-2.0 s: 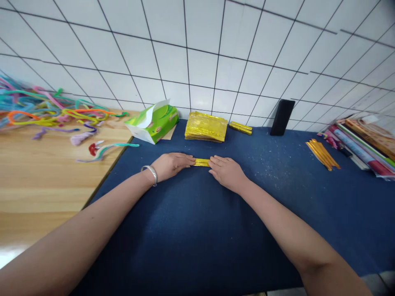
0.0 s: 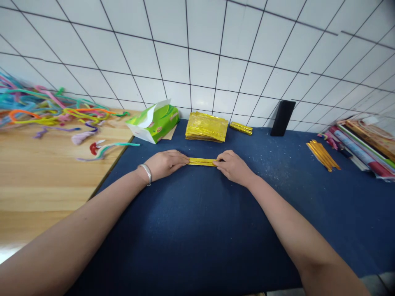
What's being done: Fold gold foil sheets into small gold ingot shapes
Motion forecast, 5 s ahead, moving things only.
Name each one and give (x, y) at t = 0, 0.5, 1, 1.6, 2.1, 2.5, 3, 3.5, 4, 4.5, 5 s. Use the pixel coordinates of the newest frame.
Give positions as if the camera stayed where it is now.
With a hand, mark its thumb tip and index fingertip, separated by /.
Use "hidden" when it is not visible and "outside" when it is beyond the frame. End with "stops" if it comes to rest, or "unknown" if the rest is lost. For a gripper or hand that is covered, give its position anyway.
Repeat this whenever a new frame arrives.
left hand: (184, 166)/(191, 162) (187, 163)/(191, 162) (187, 166)/(191, 164) (187, 166)/(193, 162) (192, 157)/(190, 158) (191, 158)/(189, 157) (193, 160)/(193, 159) (203, 167)/(203, 168) (197, 163)/(194, 162) (195, 162)/(191, 162) (205, 168)/(203, 167)
right hand: (219, 168)/(214, 165) (219, 165)/(216, 165) (220, 165)/(217, 164) (220, 166)/(218, 166) (218, 160)/(219, 164) (217, 160)/(218, 158) (216, 163)/(214, 163) (210, 167)/(211, 169) (215, 165)/(218, 166) (218, 166)/(220, 166) (213, 169)/(216, 169)

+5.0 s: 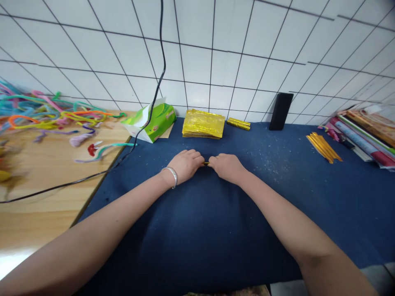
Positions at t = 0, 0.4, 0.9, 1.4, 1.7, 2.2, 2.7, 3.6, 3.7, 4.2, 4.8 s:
left hand: (203, 164)/(201, 164) (203, 164)/(200, 166) (198, 163)/(190, 163) (204, 166)/(198, 167) (203, 165)/(198, 165) (196, 161)/(195, 160) (194, 160)/(185, 160) (198, 162)/(195, 163) (196, 161)/(193, 161) (195, 161)/(198, 160) (193, 158)/(195, 157)
right hand: (211, 165)/(214, 165) (209, 164)/(211, 168) (213, 162)/(217, 164) (209, 165)/(211, 167) (211, 165)/(216, 166) (216, 162)/(216, 163) (216, 163)/(225, 162) (213, 164)/(219, 164) (215, 162)/(222, 163) (215, 162)/(222, 160) (219, 159)/(220, 160)

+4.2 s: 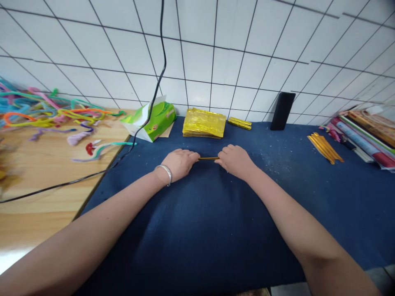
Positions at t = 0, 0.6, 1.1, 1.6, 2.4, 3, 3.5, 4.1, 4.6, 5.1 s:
folded gold foil sheet: (209, 159) (207, 156) (206, 155) (209, 155) (211, 157) (213, 151) (220, 147) (220, 148) (215, 150) (214, 151)
left hand: (195, 161)/(198, 160) (193, 158)/(195, 157) (194, 158)/(186, 158) (197, 158)/(196, 155) (202, 160)/(208, 158) (198, 155)/(202, 153) (207, 157)/(210, 153) (213, 157)/(211, 164) (211, 155)/(212, 157) (210, 155)/(208, 158)
right hand: (216, 162)/(223, 160) (220, 159)/(220, 160) (222, 155)/(227, 156) (221, 157)/(225, 158) (224, 159)/(217, 159) (224, 151)/(231, 153) (221, 149)/(221, 155) (217, 153)/(217, 155) (219, 153)/(217, 155) (218, 154)/(218, 158)

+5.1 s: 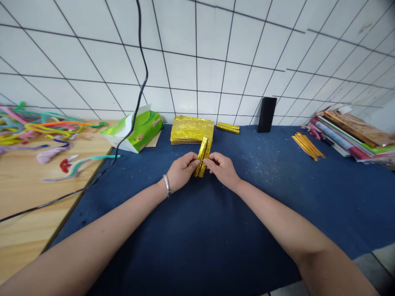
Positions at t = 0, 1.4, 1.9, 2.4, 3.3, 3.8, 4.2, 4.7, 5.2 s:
folded gold foil sheet: (202, 157) (202, 163) (206, 165) (207, 169) (207, 163) (204, 165) (204, 167) (203, 167) (200, 166)
left hand: (199, 161)/(197, 165) (197, 169)/(200, 161) (200, 167)/(202, 159) (203, 165)/(201, 160) (199, 162)/(195, 151) (197, 159)/(194, 154) (194, 157)/(194, 156) (194, 158)/(192, 159) (195, 159)/(192, 161)
right hand: (207, 160)/(207, 164) (211, 160)/(211, 159) (209, 163)/(211, 156) (208, 165)/(206, 151) (209, 162)/(210, 156) (207, 162)/(201, 160) (207, 163)/(201, 156) stops

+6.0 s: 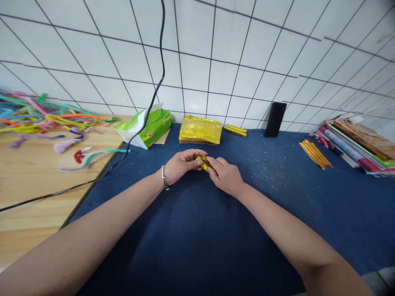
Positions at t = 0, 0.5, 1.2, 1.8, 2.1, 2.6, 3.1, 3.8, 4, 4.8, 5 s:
folded gold foil sheet: (206, 164) (205, 166) (206, 150) (207, 156) (207, 157) stops
left hand: (203, 163)/(206, 154) (201, 170)/(206, 157) (198, 154)/(196, 148) (203, 163)/(206, 153) (204, 165)/(207, 155) (202, 158)/(206, 154) (204, 162)/(207, 156) (203, 160)/(205, 158) stops
right hand: (211, 169)/(207, 158) (211, 169)/(207, 161) (226, 154)/(230, 148) (224, 154)/(225, 153) (224, 155)/(221, 154) (225, 153)/(221, 156) (223, 154)/(222, 154) (220, 157)/(219, 158) stops

